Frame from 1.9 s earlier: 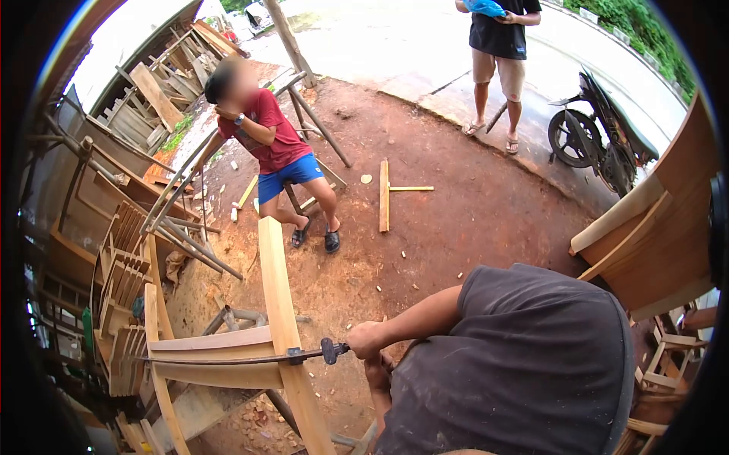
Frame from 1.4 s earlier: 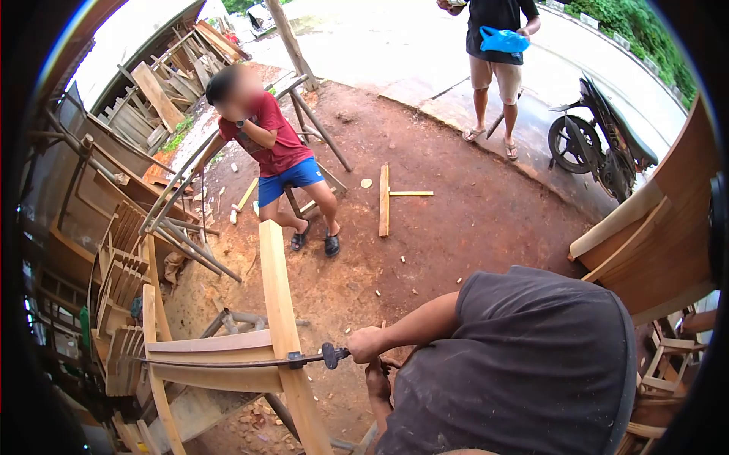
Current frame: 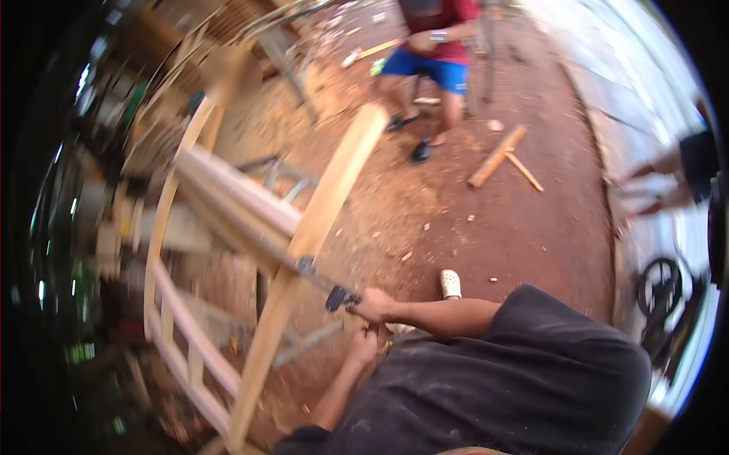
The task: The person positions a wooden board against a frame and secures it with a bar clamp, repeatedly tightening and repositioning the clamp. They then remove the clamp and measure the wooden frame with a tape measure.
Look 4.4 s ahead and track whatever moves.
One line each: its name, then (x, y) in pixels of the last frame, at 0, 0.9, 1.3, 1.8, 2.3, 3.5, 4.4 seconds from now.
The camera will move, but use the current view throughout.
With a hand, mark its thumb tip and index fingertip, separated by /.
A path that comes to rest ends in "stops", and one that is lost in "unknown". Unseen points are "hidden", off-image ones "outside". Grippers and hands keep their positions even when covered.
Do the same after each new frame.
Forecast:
long metal bar clamp: (262, 240) (284, 250) (300, 248) (282, 243) (283, 245) (257, 235) (276, 235)
left hand: (373, 317)/(374, 334) (321, 339)/(339, 342) (330, 343)/(350, 345) (379, 368)/(366, 354) (388, 340)/(368, 343) (377, 325)/(374, 327) (388, 288)/(399, 296)
right hand: (346, 307)/(362, 307) (346, 307)/(353, 313) (359, 295)/(362, 298) (363, 315)/(368, 314) (374, 321)/(375, 320) (372, 256)/(378, 265) (370, 258)/(387, 259)

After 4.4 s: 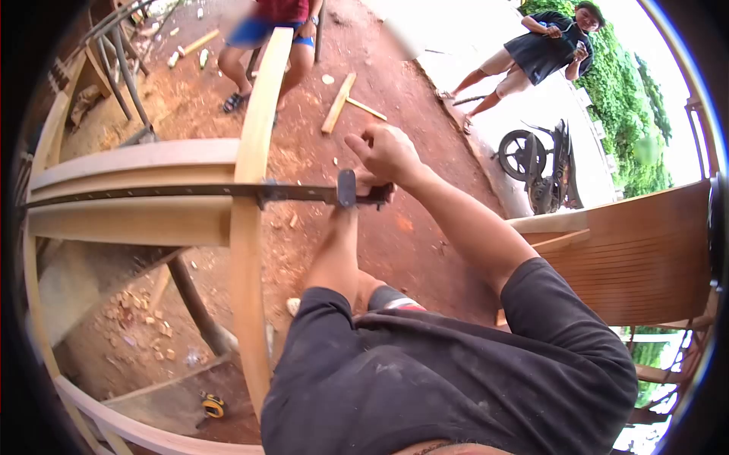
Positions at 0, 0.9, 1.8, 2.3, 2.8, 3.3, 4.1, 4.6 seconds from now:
long metal bar clamp: (199, 190) (190, 185) (177, 191) (158, 197) stops
curved wooden frame: (148, 307) (148, 307) (148, 307) (148, 307) (148, 307) (152, 358) (141, 308) (106, 189)
yellow and black tape measure: (212, 405) (212, 405) (212, 405) (211, 409) (189, 396) (193, 407) stops
left hand: (378, 165)/(389, 172) (372, 160)/(379, 176) (355, 206)/(360, 213) (199, 409)/(200, 414) (195, 390)/(187, 394) (228, 339)/(235, 351) (213, 353)/(212, 364) (217, 80)/(210, 98)
right hand: (356, 136)/(367, 136) (369, 136)/(370, 133) (338, 152)/(338, 159) (410, 229)/(409, 226) (414, 257)/(412, 255) (452, 274)/(450, 275) (454, 184)/(456, 190) (401, 36)/(399, 39)

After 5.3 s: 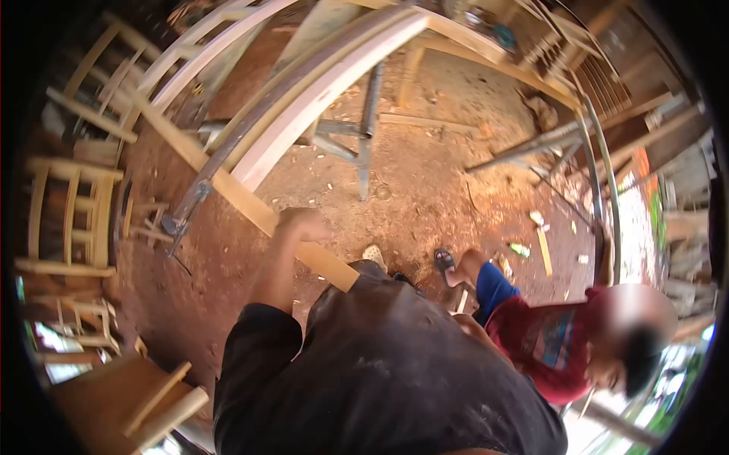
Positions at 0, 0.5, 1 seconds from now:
long metal bar clamp: (253, 117) (253, 117) (284, 87)
curved wooden frame: (239, 74) (252, 61) (265, 47)
left hand: (330, 232)/(313, 225) (283, 236)/(273, 243) (289, 259)/(305, 274)
right hand: (448, 309)/(446, 313) (387, 64)/(388, 60) (311, 48)/(315, 50)

